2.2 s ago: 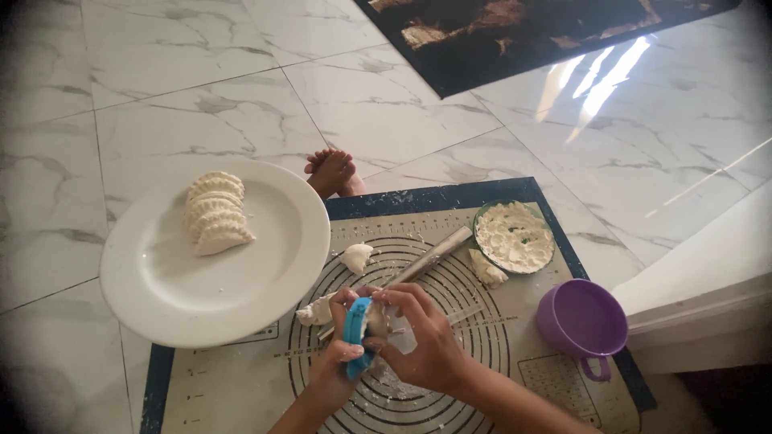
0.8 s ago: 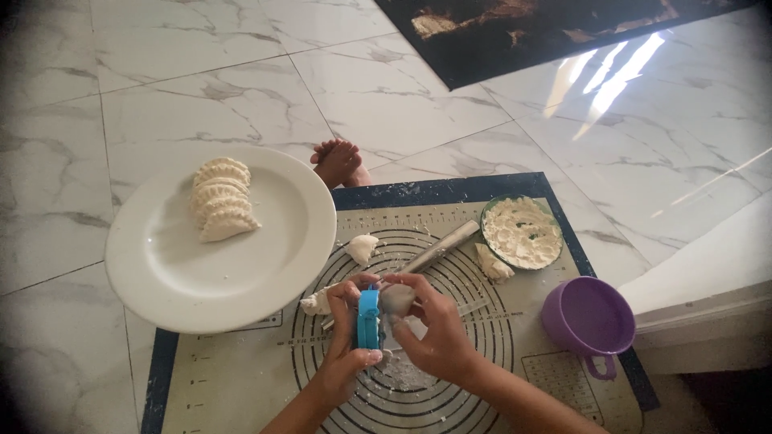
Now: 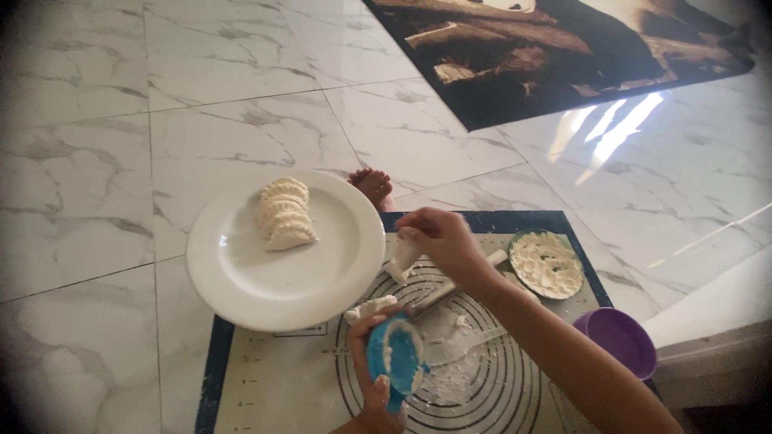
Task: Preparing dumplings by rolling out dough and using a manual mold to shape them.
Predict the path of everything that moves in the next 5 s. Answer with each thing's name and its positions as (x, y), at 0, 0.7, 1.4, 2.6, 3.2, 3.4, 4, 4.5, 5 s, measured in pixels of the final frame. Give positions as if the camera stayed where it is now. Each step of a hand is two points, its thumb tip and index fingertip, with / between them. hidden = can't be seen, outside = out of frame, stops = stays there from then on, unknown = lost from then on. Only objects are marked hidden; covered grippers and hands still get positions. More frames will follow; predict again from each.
blue dumpling mold: (397, 358) (357, 367) (376, 359) (387, 312) (406, 309) (404, 304) (394, 289) (403, 289) (396, 290)
clear plastic spatula: (461, 346) (461, 346) (461, 346) (461, 346) (454, 325) (470, 286) (457, 248) (462, 254) (467, 253)
thin dough scrap: (404, 257) (403, 286) hidden hidden hidden hidden hidden hidden hidden
left hand: (391, 375)/(384, 317) (363, 410)/(332, 347) (371, 388)/(361, 321) (371, 310)/(377, 276) (391, 302)/(406, 272) (384, 299)/(398, 265) (347, 281)/(379, 248) (388, 295)/(404, 247) (372, 287)/(391, 254)
right hand: (404, 235)/(400, 228) (415, 277)/(417, 273) (412, 267)/(412, 261) (453, 330)/(440, 309) (464, 327)/(459, 318) (476, 296)/(471, 286) (446, 252)/(443, 238) (442, 249)/(440, 239) (445, 250)/(445, 233)

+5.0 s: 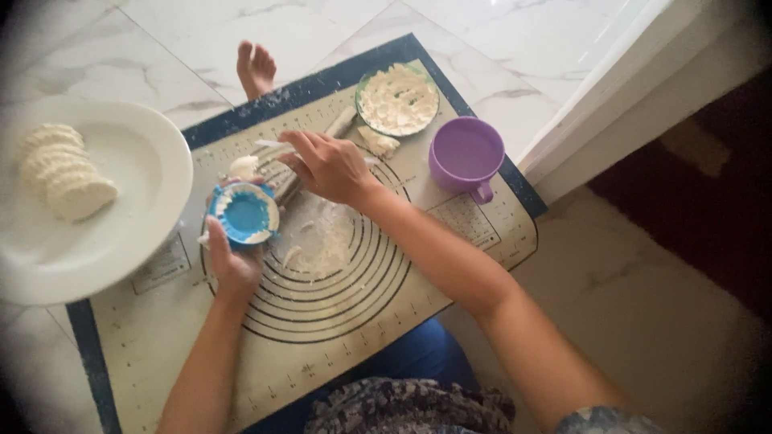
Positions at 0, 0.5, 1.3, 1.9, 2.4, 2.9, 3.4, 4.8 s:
blue dumpling mold: (244, 215) (242, 232) (248, 233) (251, 237) (258, 243) (265, 246) (268, 244) (232, 229)
clear plastic spatula: (289, 148) (316, 202) (313, 211) (318, 209) (325, 200) (322, 186) (319, 183) (295, 164)
left hand: (203, 221)/(227, 179) (215, 259)/(229, 199) (241, 238)/(243, 199) (246, 240)/(254, 203) (250, 239)/(265, 209) (265, 244)/(274, 214) (270, 243)/(278, 214) (239, 230)/(244, 185)
right hand: (284, 155)/(279, 136) (295, 206)/(283, 193) (290, 228)/(291, 217) (286, 230)/(292, 218) (294, 232)/(300, 223) (297, 225)/(307, 223) (306, 221)/(309, 222) (296, 201)/(295, 202)

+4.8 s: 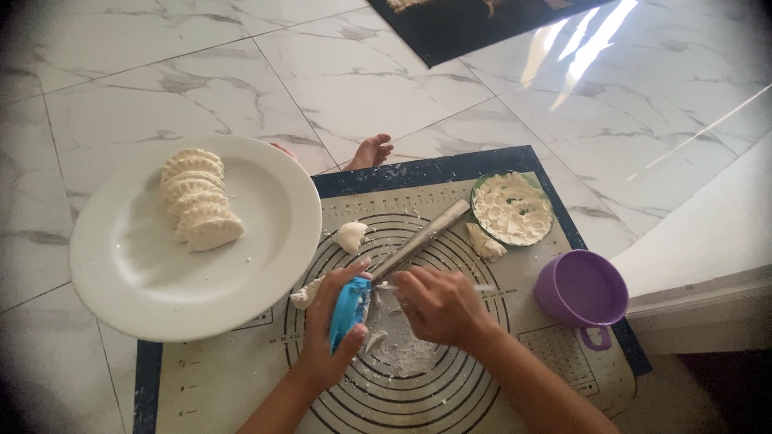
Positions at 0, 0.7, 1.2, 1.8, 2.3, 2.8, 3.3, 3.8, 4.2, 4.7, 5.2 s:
blue dumpling mold: (351, 312) (347, 325) (343, 327) (342, 334) (349, 345) (347, 319) (340, 302) (348, 304) (336, 313) (345, 312) (346, 327)
clear plastic spatula: (473, 288) (465, 317) (459, 305) (460, 310) (465, 314) (465, 316) (422, 304) (442, 300) (423, 336) (459, 286) (457, 296)
left hand: (364, 319)/(366, 263) (361, 345)/(366, 293) (360, 351)/(366, 297) (358, 357)/(367, 301) (364, 366)/(375, 312) (363, 335)/(355, 272) (325, 303)/(340, 262) (326, 308)/(342, 265) (326, 320)/(334, 275) (344, 327)/(340, 270) (366, 348)/(366, 287)
right hand: (401, 283)/(400, 284) (386, 295)/(394, 306) (382, 312)/(384, 317) (378, 323)/(383, 338) (385, 335)/(401, 350) (379, 340)/(398, 354) (381, 325)/(388, 303) (380, 338)/(376, 335) (371, 353)/(368, 348) (402, 319)/(394, 303) (373, 338)/(387, 331)

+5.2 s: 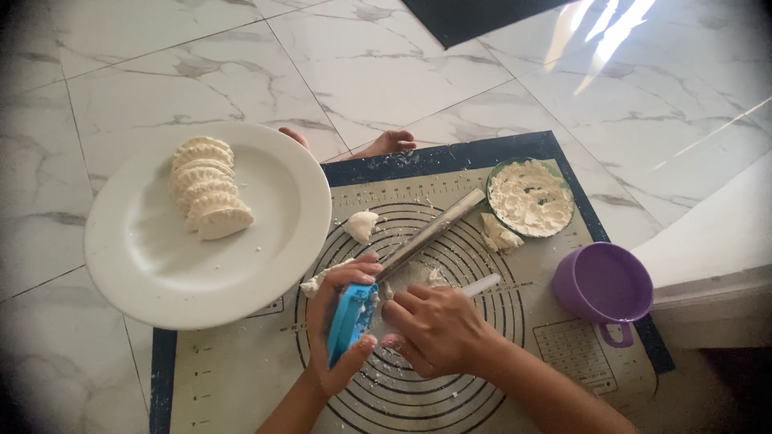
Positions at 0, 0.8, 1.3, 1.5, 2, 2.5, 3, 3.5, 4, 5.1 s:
blue dumpling mold: (353, 322) (355, 315) (357, 312) (353, 307) (350, 302) (348, 300) (346, 302) (347, 311) (335, 307) (354, 305)
clear plastic spatula: (468, 291) (466, 305) (466, 309) (465, 311) (466, 312) (465, 308) (462, 300) (479, 279) (486, 289) (409, 289)
left hand: (374, 343)/(374, 281) (375, 329)/(370, 275) (375, 322)/(368, 274) (371, 313)/(362, 272) (366, 307)/(357, 267) (363, 303)/(356, 266) (361, 301)/(354, 267) (345, 318)/(353, 267) (311, 311)/(348, 263) (347, 304)/(367, 255)
right hand: (381, 332)/(396, 325) (371, 327)/(396, 322) (376, 321)/(393, 308) (374, 318)/(398, 311) (369, 309)/(396, 307) (369, 305)/(397, 302) (372, 296)/(399, 294) (407, 270)/(411, 268) (405, 279)/(389, 277) (412, 291)/(410, 283)

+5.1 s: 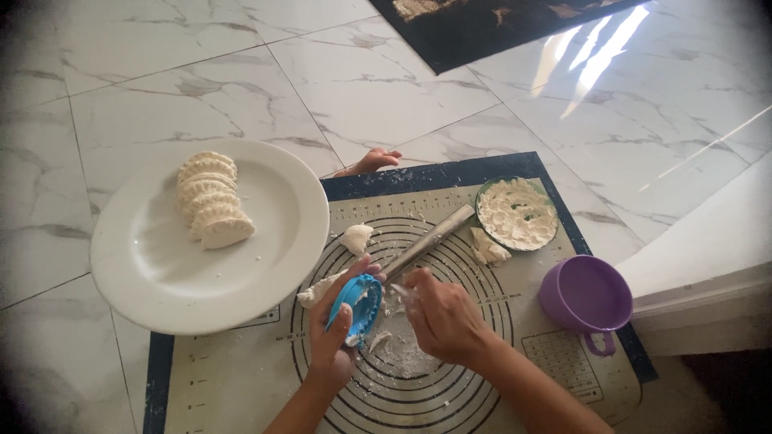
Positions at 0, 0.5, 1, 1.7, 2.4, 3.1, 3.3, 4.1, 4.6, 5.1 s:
blue dumpling mold: (357, 309) (358, 315) (358, 320) (350, 320) (347, 308) (354, 313) (355, 314) (348, 318) (354, 317) (342, 318)
clear plastic spatula: (408, 295) (475, 328) (470, 341) (474, 346) (405, 330) (397, 330) (397, 316) (467, 302) (464, 317) (464, 311)
left hand: (350, 307)/(369, 262) (366, 315)/(372, 283) (369, 329)/(378, 295) (356, 335)/(371, 292) (314, 300)/(339, 264) (327, 314)/(349, 267) (336, 312)/(355, 269) (344, 330)/(371, 264) (338, 314)/(369, 276) (319, 315)/(357, 272)
right hand: (411, 298)/(409, 289) (397, 291)/(399, 294) (387, 325)/(383, 322) (377, 325)/(383, 342) (367, 351)/(384, 332) (375, 358)/(389, 339) (371, 349)/(389, 323) (387, 326)/(393, 329) (387, 330)/(391, 337) (388, 325)/(396, 335)

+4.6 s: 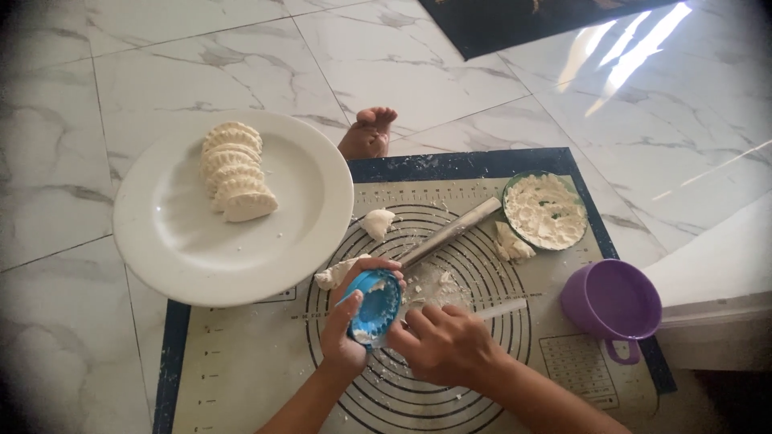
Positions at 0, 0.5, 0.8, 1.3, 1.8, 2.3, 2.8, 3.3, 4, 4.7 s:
blue dumpling mold: (372, 306) (360, 306) (362, 308) (366, 312) (366, 309) (368, 311) (365, 310) (365, 308) (373, 305) (384, 323)
clear plastic spatula: (481, 313) (483, 307) (483, 305) (473, 312) (475, 319) (477, 308) (473, 309) (494, 295) (490, 312) (492, 304)
left hand: (356, 302)/(388, 265) (338, 302)/(377, 260) (357, 316)/(389, 266) (371, 332)/(395, 279) (362, 320)/(392, 271) (389, 338)/(403, 276) (378, 332)/(399, 276) (370, 307)/(389, 265) (362, 292)/(390, 259) (371, 308)/(401, 270)
right hand: (402, 321)/(405, 328) (404, 316)/(411, 327) (398, 326)/(404, 334) (386, 330)/(388, 330) (385, 326)/(389, 331) (395, 306)/(395, 311) (385, 318)/(384, 316) (427, 262)/(428, 264) (408, 279)/(410, 271) (414, 291)/(415, 297)

